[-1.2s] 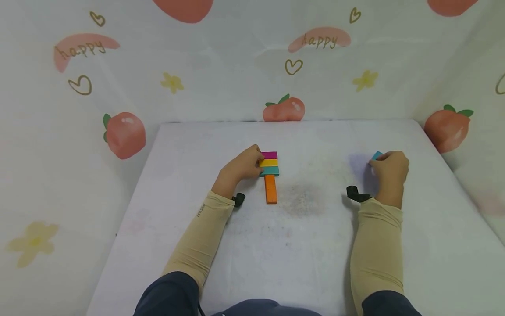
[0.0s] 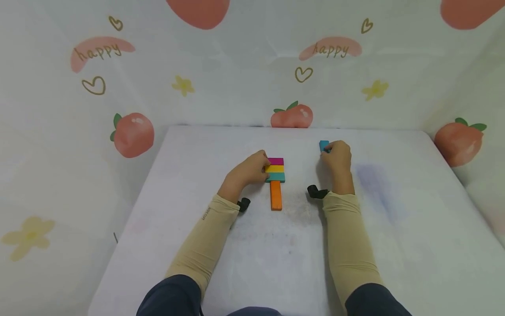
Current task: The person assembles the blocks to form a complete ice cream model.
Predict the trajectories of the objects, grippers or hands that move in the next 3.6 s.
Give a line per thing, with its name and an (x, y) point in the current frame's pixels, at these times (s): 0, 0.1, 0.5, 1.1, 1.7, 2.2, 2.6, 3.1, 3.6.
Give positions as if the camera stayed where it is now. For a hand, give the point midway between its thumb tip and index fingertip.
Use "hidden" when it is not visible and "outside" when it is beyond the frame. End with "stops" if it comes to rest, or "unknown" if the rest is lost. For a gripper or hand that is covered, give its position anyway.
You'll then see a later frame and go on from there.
blue block: (324, 146) (320, 146) (305, 144) (285, 148) (280, 149) (277, 151) (275, 153) stops
right hand: (324, 149) (320, 148) (306, 146) (288, 149) (286, 151) (283, 151) (281, 153) stops

